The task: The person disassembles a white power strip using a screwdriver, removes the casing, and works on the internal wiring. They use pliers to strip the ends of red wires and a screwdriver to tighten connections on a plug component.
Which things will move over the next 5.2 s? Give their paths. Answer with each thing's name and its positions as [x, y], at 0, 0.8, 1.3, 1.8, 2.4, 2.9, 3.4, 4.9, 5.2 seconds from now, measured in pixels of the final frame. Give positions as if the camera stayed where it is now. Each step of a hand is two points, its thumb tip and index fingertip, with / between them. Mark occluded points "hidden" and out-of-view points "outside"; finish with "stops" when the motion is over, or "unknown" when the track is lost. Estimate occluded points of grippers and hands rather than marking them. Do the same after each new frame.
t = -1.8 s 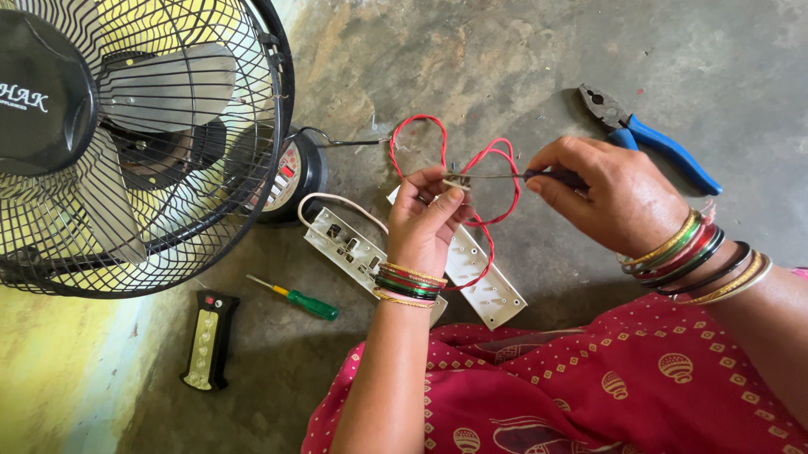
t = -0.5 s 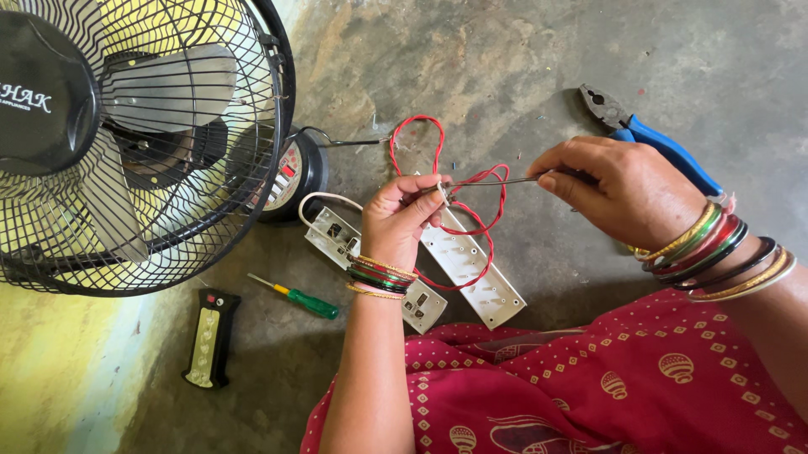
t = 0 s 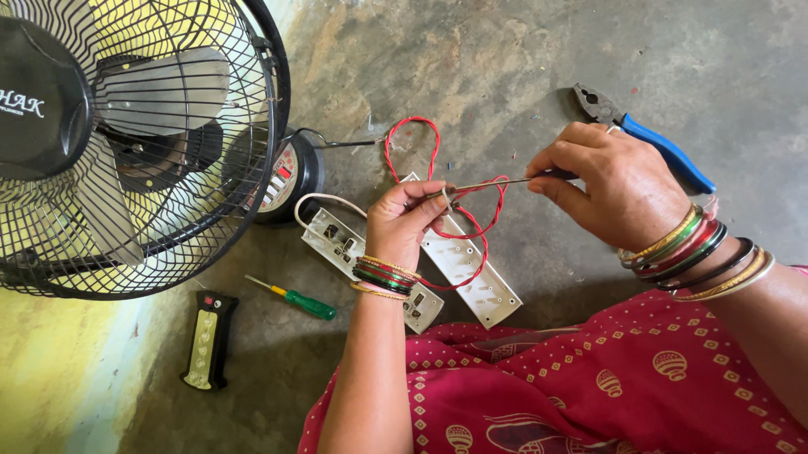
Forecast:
purple-handled screwdriver: [530, 179] [531, 182] [531, 181] [531, 182] [529, 183] [531, 200] [529, 194] [548, 200] [552, 209]
small white plug component: [448, 197] [458, 202] [460, 202] [460, 204] [458, 204] [461, 204] [457, 209] [475, 202] [484, 209]
red twisted wire: [460, 199] [465, 207] [467, 208] [467, 210] [468, 209] [470, 211] [469, 214] [482, 224] [486, 228]
left hand: [441, 201]/[439, 186] [451, 205]/[449, 191] [451, 204]/[449, 190] [454, 204]/[453, 191] [449, 206]/[449, 194] [456, 207]/[455, 192] [452, 210]/[452, 199] [474, 211]/[471, 189] [481, 215]/[482, 196]
right hand: [532, 186]/[539, 172] [534, 188]/[541, 181] [531, 183]/[539, 176] [527, 182]/[542, 175] [524, 184]/[535, 178] [539, 201]/[535, 203] [527, 196]/[536, 190] [516, 202]/[508, 192] [511, 212]/[511, 218]

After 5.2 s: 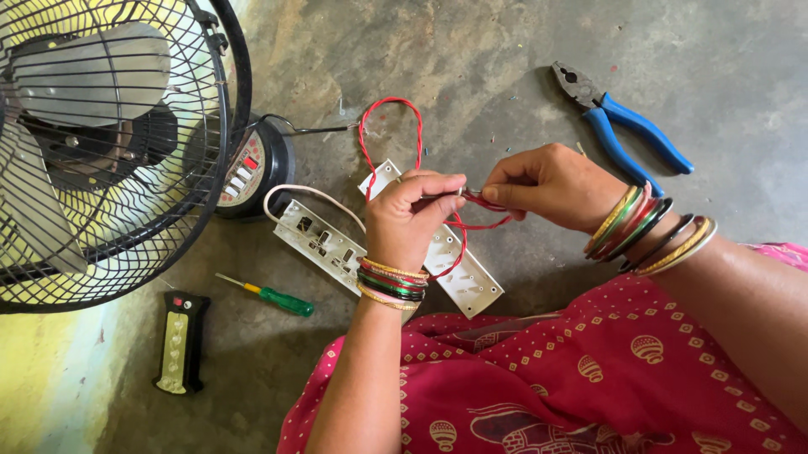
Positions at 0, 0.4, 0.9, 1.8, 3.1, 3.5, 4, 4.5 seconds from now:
purple-handled screwdriver: [530, 189] [550, 178] [558, 178] [518, 227] [528, 257] stops
small yellow screwdriver: hidden hidden hidden [592, 177] [478, 182] [471, 182] stops
small white plug component: [460, 192] [458, 194] [456, 204] [405, 180] [428, 180] [428, 180] [430, 182] [436, 186]
red twisted wire: [462, 212] [464, 215] [464, 216] [434, 190] [448, 194] stops
left hand: [457, 198]/[457, 179] [456, 204]/[454, 180] [453, 206]/[452, 190] [416, 184]/[404, 160] [423, 185]/[424, 169] [424, 184]/[425, 171] [427, 186]/[426, 172] [437, 189]/[434, 171]
right hand: [488, 194]/[488, 200] [499, 193]/[498, 191] [503, 199]/[500, 195] [491, 208]/[481, 205] [478, 190]/[473, 176] [479, 190]/[473, 177] [479, 191]/[472, 175] [486, 192]/[477, 181]

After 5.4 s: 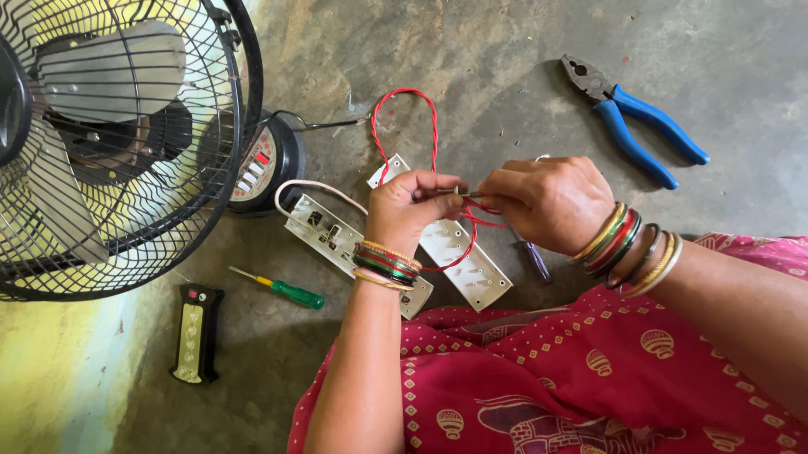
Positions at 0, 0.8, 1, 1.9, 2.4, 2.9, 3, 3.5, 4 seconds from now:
small yellow screwdriver: [486, 194] [490, 176] [488, 180] [502, 188] [496, 187] [493, 192] [493, 191] [489, 191] [497, 199]
small white plug component: [456, 193] [435, 183] [434, 183] [450, 190] [448, 192] [449, 195] [449, 194] [447, 198] [456, 201]
red twisted wire: [467, 208] [453, 193] [452, 193] [465, 200] [464, 203] [466, 206] stops
left hand: [456, 199]/[454, 183] [428, 190]/[431, 168] [428, 190]/[430, 168] [449, 198]/[447, 179] [447, 198]/[446, 183] [447, 200]/[448, 186] [447, 200]/[446, 185] [444, 202]/[446, 190] [457, 209]/[453, 194]
right hand: [491, 200]/[485, 192] [502, 188]/[488, 171] [497, 190]/[483, 176] [499, 194]/[498, 189] [508, 191]/[504, 189] [503, 195]/[504, 193] [501, 197]/[503, 193] [509, 205]/[500, 193] [501, 203]/[498, 196]

